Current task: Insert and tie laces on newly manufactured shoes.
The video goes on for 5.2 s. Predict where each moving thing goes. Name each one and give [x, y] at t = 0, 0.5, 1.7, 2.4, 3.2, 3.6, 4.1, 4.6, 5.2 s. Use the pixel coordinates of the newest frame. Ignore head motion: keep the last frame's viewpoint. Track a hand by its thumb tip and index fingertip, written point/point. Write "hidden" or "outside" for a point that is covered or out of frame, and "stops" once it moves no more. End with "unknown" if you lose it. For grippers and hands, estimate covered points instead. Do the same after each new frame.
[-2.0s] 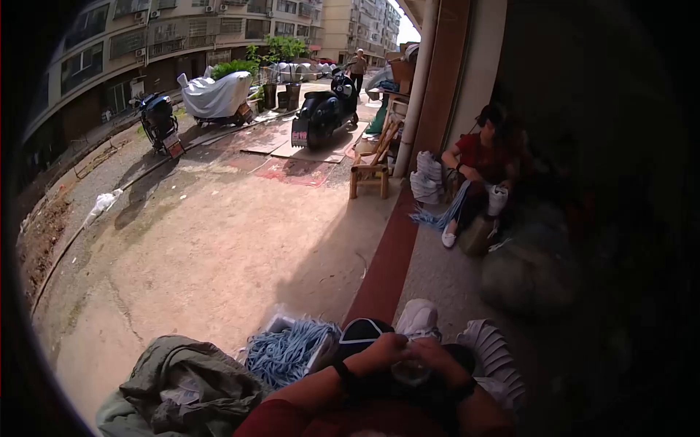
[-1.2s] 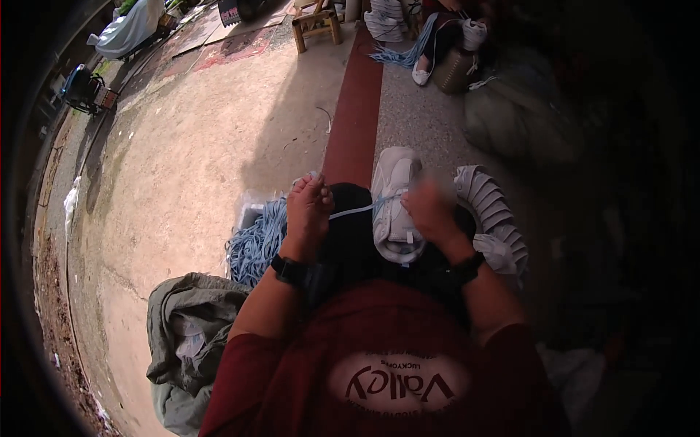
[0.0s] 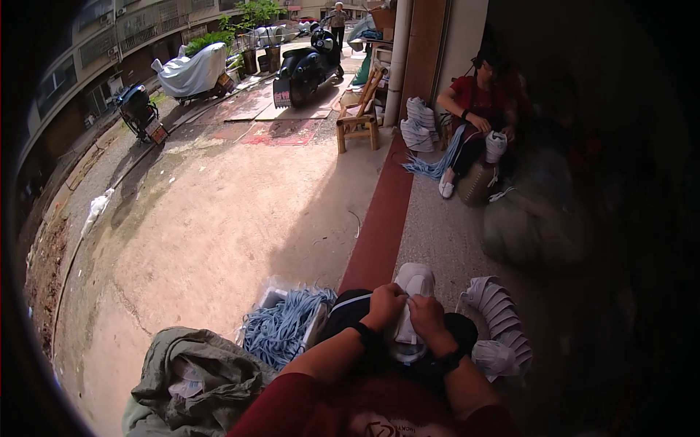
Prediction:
light blue shoelace: [407, 298] [362, 296] [411, 299] [366, 296] [429, 324] [414, 308] [415, 310] [417, 312] [432, 327]
left hand: [403, 295]/[401, 293] [410, 308]/[408, 305] [408, 299]/[408, 292] [411, 301]/[412, 298] [430, 329]/[436, 324] [425, 325]/[423, 329] [429, 334]/[423, 334] [433, 345]/[433, 336] [408, 337]/[420, 327]
right hand: [409, 302]/[413, 304] [412, 298]/[415, 297] [410, 310]/[417, 311] [417, 303]/[420, 305] [445, 324]/[449, 335] [446, 312]/[442, 325] [436, 324]/[426, 324] [437, 328]/[430, 324] [493, 264]/[477, 277]

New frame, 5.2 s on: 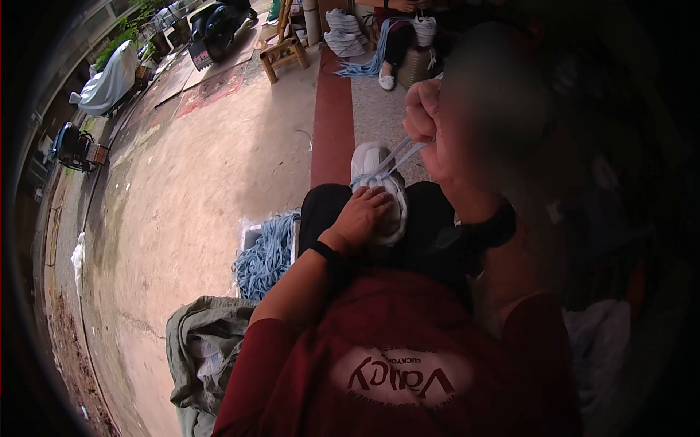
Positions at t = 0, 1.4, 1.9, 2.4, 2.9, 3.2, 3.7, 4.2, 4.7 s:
light blue shoelace: [385, 169] [381, 198] [376, 189] [375, 187] [375, 187] [376, 186] [368, 192] [382, 197] [385, 198]
left hand: [385, 217]/[393, 204] [408, 226]/[399, 227] [408, 221]/[392, 230] [409, 219]/[393, 229] [411, 218]/[399, 227] [411, 218]/[401, 227] [414, 220]/[403, 227] [428, 249]/[407, 257] [425, 230]/[410, 240]
right hand: [425, 82]/[414, 101] [409, 171]/[405, 165] [395, 180]/[390, 177] [393, 182]/[397, 180] [392, 178]/[391, 178] [398, 167]/[397, 169] [381, 185]/[378, 180] [373, 173]/[376, 172] [374, 169]/[369, 168]

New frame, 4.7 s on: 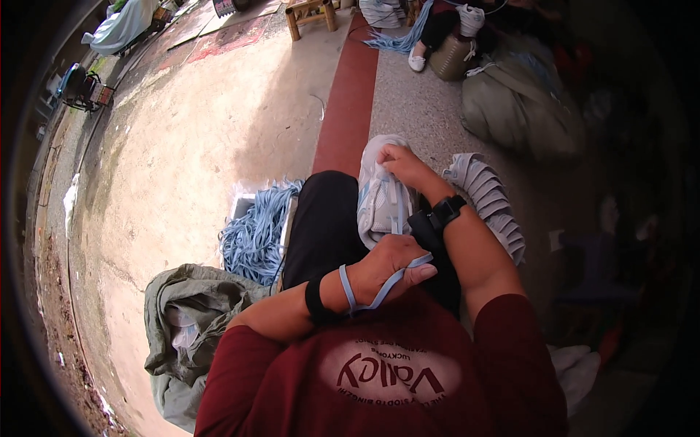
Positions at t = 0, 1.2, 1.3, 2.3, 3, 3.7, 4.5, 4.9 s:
light blue shoelace: [394, 208] [392, 208] [392, 207] [390, 219] [387, 179] [396, 181] [374, 186] [371, 193]
left hand: [435, 272]/[414, 273] [425, 271]/[409, 268] [425, 272]/[409, 269] [382, 273]/[374, 271] [260, 226]/[254, 229] [379, 183]/[378, 181] [174, 268]/[173, 266] [147, 297]/[145, 300]
right hand: [386, 164]/[381, 162] [385, 216]/[380, 204] [387, 214]/[382, 202] [402, 219]/[409, 219] [465, 230]/[470, 222] [416, 193]/[418, 189] [498, 213]/[497, 208] [470, 225]/[471, 219]

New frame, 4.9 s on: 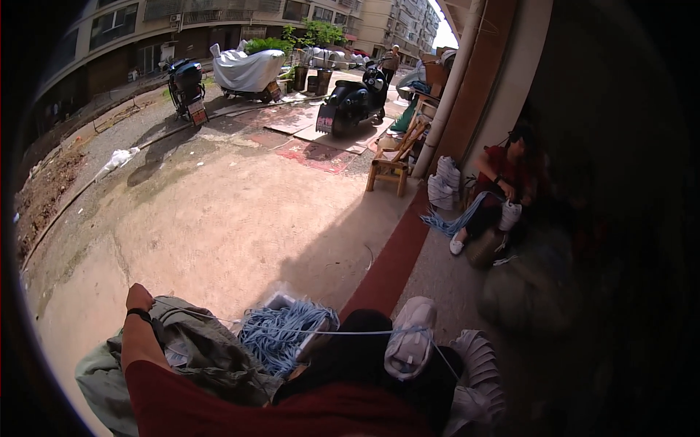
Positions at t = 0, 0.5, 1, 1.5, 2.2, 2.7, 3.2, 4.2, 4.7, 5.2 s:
light blue shoelace: [405, 331] [412, 323] [419, 326] [414, 326] [416, 326] [423, 327] [412, 327] stops
left hand: [155, 302]/[151, 302] [340, 321]/[336, 326] [404, 327]/[401, 329] [399, 327]/[396, 328] [405, 329]/[406, 327] [414, 333]/[412, 333] [385, 340]/[384, 339] [403, 324]/[401, 321] [404, 324]/[401, 320] [404, 333]/[401, 330]
right hand: [468, 370]/[469, 366] [455, 389]/[458, 388] [431, 330]/[435, 335] [424, 326]/[427, 331] [419, 336]/[424, 335] [422, 334]/[421, 332] [421, 335]/[421, 330] [416, 330]/[417, 327] [410, 333]/[411, 330] [409, 332]/[411, 333]

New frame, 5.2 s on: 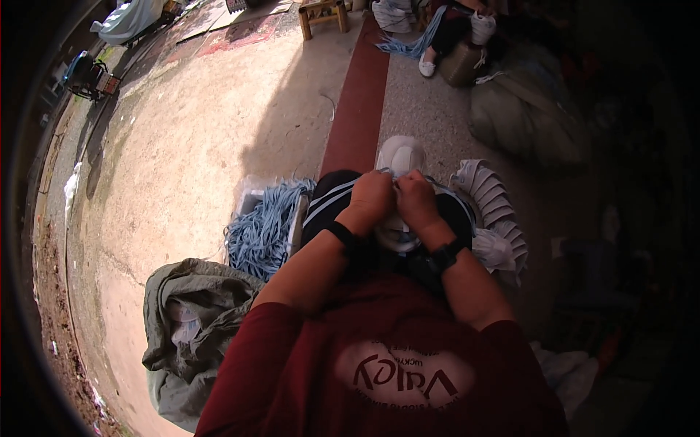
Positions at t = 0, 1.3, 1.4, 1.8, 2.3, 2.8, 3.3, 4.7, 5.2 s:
left hand: [390, 191]/[385, 187] [275, 195]/[268, 197] [210, 223]/[205, 225] [320, 184]/[319, 180] [383, 171]/[384, 173] [384, 176]/[385, 182] [376, 169]/[375, 169] [323, 175]/[317, 171] [377, 202]/[372, 185]
right hand: [396, 189]/[399, 188] [543, 253]/[540, 258] [545, 286]/[544, 286] [475, 209]/[475, 205] [428, 179]/[426, 181] [422, 188]/[422, 181] [426, 211]/[431, 210] [492, 207]/[500, 203] [437, 208]/[445, 189]

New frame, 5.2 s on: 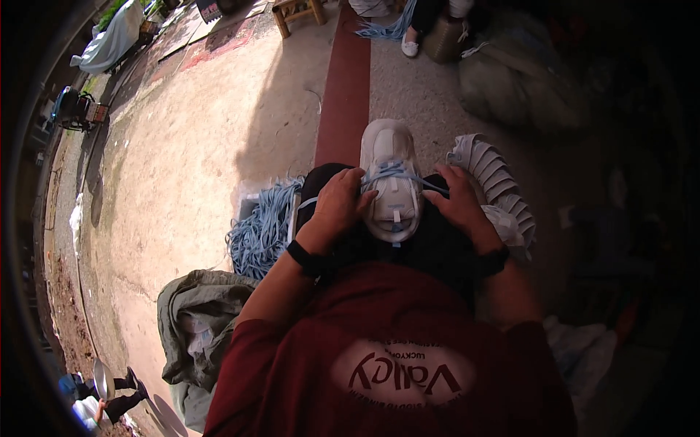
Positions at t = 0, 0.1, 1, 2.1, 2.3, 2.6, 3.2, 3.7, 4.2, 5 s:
light blue shoelace: [390, 173] [393, 170] [397, 163] [398, 163] [400, 162] [399, 162] [402, 160] [404, 162] [398, 162] [396, 166]
left hand: [367, 192]/[360, 175] [381, 192]/[377, 172] [380, 167]/[376, 163] [400, 163]/[384, 169] [398, 158]/[388, 167] [397, 155]/[386, 165] [397, 162]/[388, 166] [399, 166]/[391, 168] [385, 161]/[378, 164] [383, 161]/[382, 167]
right hand: [431, 191]/[437, 170] [412, 195]/[416, 171] [411, 191]/[408, 180] [412, 168]/[411, 167] [415, 164]/[415, 164] [412, 162]/[413, 162] [415, 160]/[420, 161] [414, 158]/[418, 160] [416, 166]/[417, 161] [403, 161]/[409, 167]

